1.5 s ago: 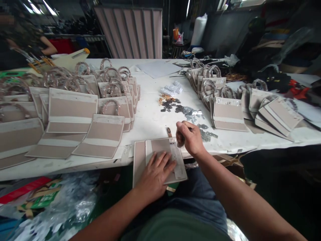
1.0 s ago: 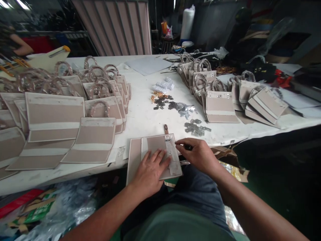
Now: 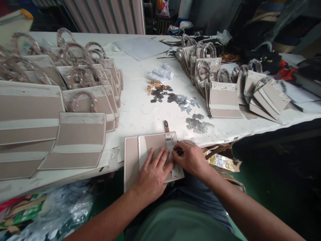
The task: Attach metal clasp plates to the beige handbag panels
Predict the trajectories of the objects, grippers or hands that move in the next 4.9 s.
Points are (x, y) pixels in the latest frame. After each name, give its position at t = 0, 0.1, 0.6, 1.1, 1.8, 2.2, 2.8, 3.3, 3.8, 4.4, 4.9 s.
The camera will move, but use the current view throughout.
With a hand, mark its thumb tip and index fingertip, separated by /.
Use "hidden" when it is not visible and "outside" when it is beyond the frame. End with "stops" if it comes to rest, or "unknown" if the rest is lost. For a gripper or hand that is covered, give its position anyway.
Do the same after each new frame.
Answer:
dark metal hand tool: (180, 152) (179, 151) (179, 150) (179, 153) (194, 125) (201, 124) (177, 146) (176, 147) (176, 148) (191, 148) (187, 142)
square metal clasp plate: hidden hidden hidden hidden hidden (193, 127) (170, 152) (169, 153) (170, 155) stops
right hand: (175, 151)/(175, 150) (174, 151)/(175, 150) (175, 150)/(175, 151) (176, 155)/(174, 151) (190, 126)/(191, 124) (193, 126)/(194, 126) (172, 152)/(171, 153) (172, 153)/(170, 153) (174, 151)/(170, 152) (184, 130)/(190, 142) (200, 122)/(198, 134)

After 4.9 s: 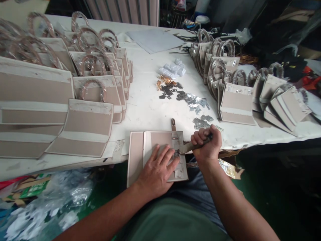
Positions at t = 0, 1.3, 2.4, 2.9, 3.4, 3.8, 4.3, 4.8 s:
beige handbag panel with handle: (157, 157) (156, 157) (184, 179) (169, 210) (183, 196) (179, 189) (176, 185) (177, 186)
dark metal hand tool: (196, 144) (187, 152) hidden (220, 165) (232, 153) (224, 151) (221, 152) (217, 152)
left hand: (178, 177)/(179, 159) (176, 180)/(179, 162) (168, 193)/(168, 159) (129, 179)/(135, 152) (155, 166)/(156, 146) (150, 161)/(155, 150) (142, 153)/(147, 144) (152, 159)/(154, 150)
right hand: (213, 124)/(209, 137) (188, 139)/(186, 156) (195, 207)/(201, 164) (198, 169)/(202, 143) (220, 145)/(210, 160) (212, 144)/(202, 155) (211, 145)/(195, 149) (202, 148)/(194, 154)

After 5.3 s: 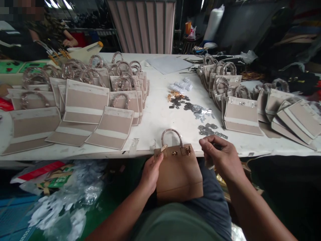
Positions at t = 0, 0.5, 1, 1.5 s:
beige handbag panel with handle: (179, 174) (176, 170) (176, 168) (177, 168)
dark metal hand tool: (209, 150) (169, 133) (169, 135) (168, 137)
right hand: (200, 142)/(202, 148) (161, 114)/(164, 122) (160, 117)/(163, 124) (158, 118)/(163, 126)

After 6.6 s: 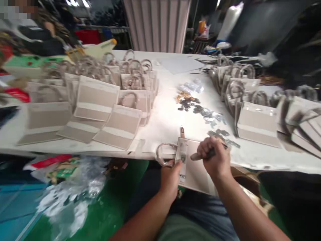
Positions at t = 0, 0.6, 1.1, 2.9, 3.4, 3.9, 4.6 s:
beige handbag panel with handle: (197, 169) (200, 167) (200, 171) (189, 159) (182, 145) (203, 157) (200, 164)
dark metal hand tool: hidden (197, 150) (174, 139) (188, 147) (188, 150) (188, 152) (207, 151)

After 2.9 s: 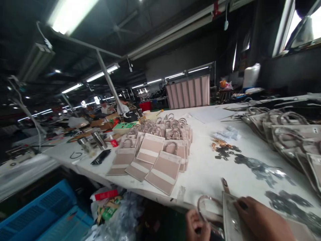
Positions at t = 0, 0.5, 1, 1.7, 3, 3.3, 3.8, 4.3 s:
beige handbag panel with handle: (248, 224) (235, 202) (273, 228) (271, 239) (272, 239) (267, 236) (269, 238) outside
dark metal hand tool: (243, 206) (244, 209) (245, 213) (276, 218) hidden hidden (276, 178) (241, 194)
small silver backing plate: hidden hidden hidden hidden hidden (291, 173) (262, 180) (233, 195)

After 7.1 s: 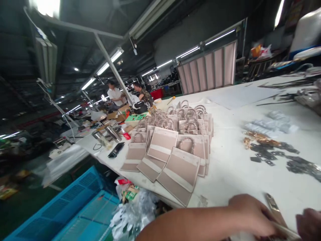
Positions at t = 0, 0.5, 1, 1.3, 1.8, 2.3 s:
beige handbag panel with handle: (287, 235) outside outside outside outside outside
dark metal hand tool: hidden (311, 210) (284, 206) (315, 222) (320, 226) outside
left hand: outside/(283, 237) (284, 227)/(281, 228) (290, 226)/(279, 221) (285, 224)/(284, 230) (280, 221)/(283, 230) (284, 222)/(283, 226)

